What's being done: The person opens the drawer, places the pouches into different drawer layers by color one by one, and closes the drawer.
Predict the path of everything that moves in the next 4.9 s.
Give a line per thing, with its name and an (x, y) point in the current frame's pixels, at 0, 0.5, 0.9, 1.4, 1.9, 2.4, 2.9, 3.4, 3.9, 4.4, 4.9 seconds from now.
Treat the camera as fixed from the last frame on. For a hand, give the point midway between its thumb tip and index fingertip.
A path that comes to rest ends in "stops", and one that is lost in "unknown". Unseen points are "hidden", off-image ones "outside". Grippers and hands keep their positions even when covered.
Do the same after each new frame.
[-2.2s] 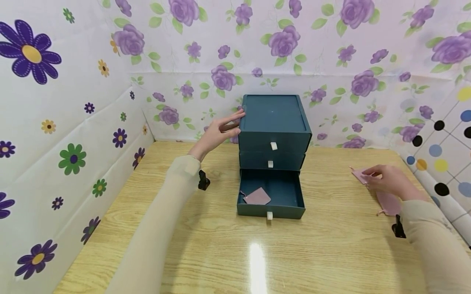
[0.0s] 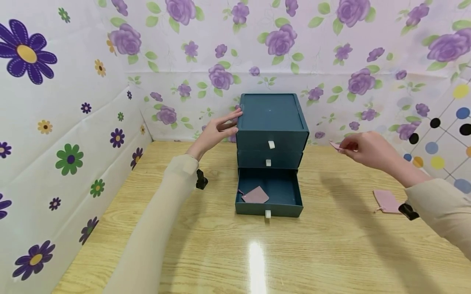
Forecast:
pink drawstring pouch: (337, 147) (315, 160) (291, 172) (268, 180) (254, 184) (255, 182) (256, 193) stops
right hand: (334, 153) (315, 165) (294, 174) (270, 180) (256, 184) (257, 182) (257, 182) (259, 183) (281, 170) (326, 166) (367, 171)

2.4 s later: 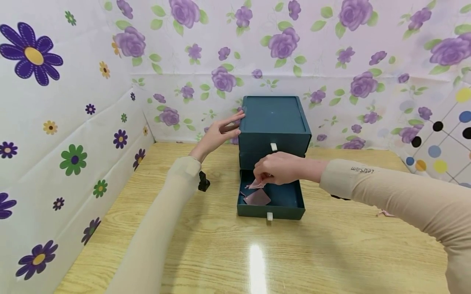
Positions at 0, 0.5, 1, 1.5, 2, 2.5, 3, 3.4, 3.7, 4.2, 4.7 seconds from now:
pink drawstring pouch: (258, 184) (258, 195) stops
pink drawstring pouch: (389, 214) (389, 214) (389, 214) (389, 214) (389, 214) (389, 214) (389, 214) (389, 214) (391, 204) (393, 205) (390, 195)
right hand: (259, 184) (259, 184) (261, 185) (283, 172) (328, 168) (370, 174) (384, 185) (384, 194) (382, 195) (381, 198) (382, 186)

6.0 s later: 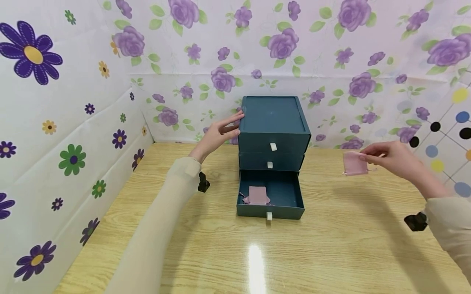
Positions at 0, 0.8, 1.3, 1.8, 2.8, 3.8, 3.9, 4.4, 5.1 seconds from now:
pink drawstring pouch: (355, 163) (311, 170) (287, 180) (273, 186) (256, 191) stops
right hand: (354, 157) (310, 163) (286, 172) (267, 178) (246, 185) (249, 177) (250, 176) (260, 181) (268, 210)

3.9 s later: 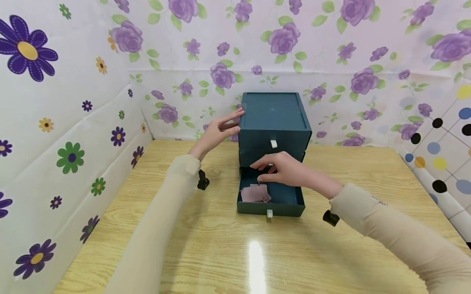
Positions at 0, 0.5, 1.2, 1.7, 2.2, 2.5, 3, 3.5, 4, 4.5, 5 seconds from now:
teal drawer with white pull tab: (271, 196) (271, 196) (271, 196) (271, 195) (270, 194) (271, 192) (272, 188) (270, 184) (270, 181) (269, 178) (269, 175)
right hand: (251, 174) (260, 179) (269, 208) (267, 215) (266, 213) (269, 209) (271, 203) (269, 196) (268, 191) (268, 186) (267, 182)

